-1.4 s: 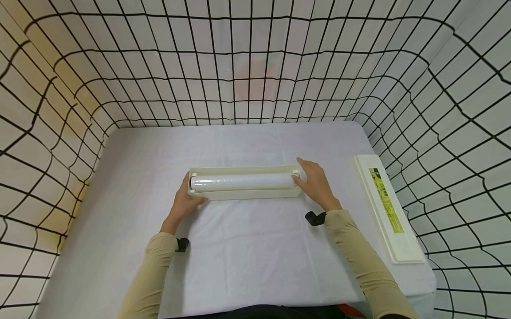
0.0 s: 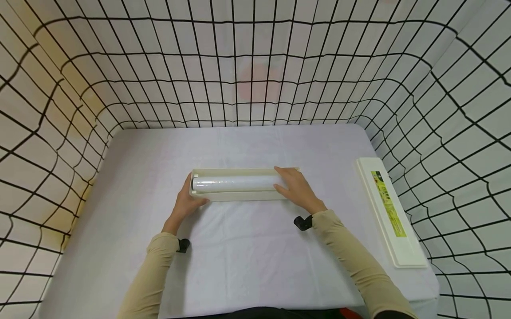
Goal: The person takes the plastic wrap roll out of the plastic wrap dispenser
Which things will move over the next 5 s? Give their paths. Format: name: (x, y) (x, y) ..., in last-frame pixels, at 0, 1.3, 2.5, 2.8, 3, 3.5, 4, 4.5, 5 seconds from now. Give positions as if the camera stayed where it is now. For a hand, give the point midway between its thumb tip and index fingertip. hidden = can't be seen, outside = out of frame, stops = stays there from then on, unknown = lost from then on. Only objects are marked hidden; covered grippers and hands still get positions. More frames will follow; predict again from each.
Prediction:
plastic wrap roll: (245, 183) (245, 183) (246, 183) (246, 180) (246, 178) (247, 175) (250, 171) (259, 168) (265, 167)
right hand: (278, 176) (267, 182) (269, 182) (271, 180) (271, 179) (272, 176) (276, 173) (285, 172) (290, 171)

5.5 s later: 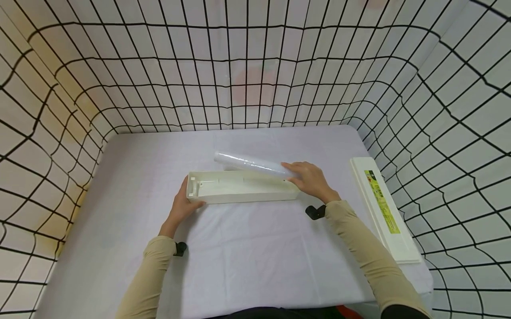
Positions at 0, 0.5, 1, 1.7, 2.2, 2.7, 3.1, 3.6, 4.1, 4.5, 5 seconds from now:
plastic wrap roll: (265, 167) (269, 165) (274, 165) (282, 165) (286, 164) (290, 164) (294, 164) (297, 163) (304, 163) (310, 164) (316, 165)
right hand: (289, 171) (293, 171) (296, 171) (304, 172) (308, 172) (312, 173) (315, 173) (319, 172) (325, 174) (330, 175) (336, 177)

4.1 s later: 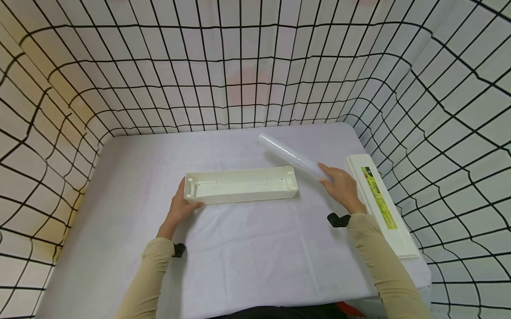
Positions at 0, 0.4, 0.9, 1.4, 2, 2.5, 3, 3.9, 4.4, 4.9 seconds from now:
plastic wrap roll: (301, 161) (307, 162) (313, 163) (318, 165) (327, 170) (330, 173) (337, 176) (347, 180) (349, 184) (349, 187)
right hand: (322, 171) (327, 173) (333, 175) (337, 176) (345, 183) (347, 186) (354, 191) (361, 195) (362, 199) (361, 202)

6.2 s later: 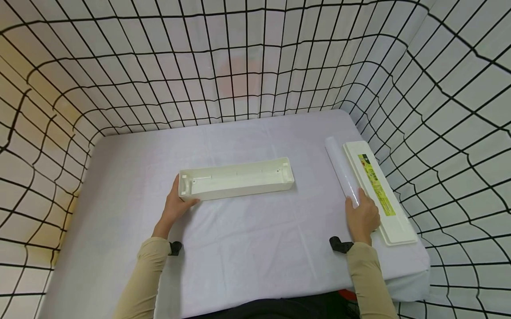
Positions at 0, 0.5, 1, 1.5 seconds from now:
right hand: (358, 192) (360, 187) (352, 179) (322, 172)

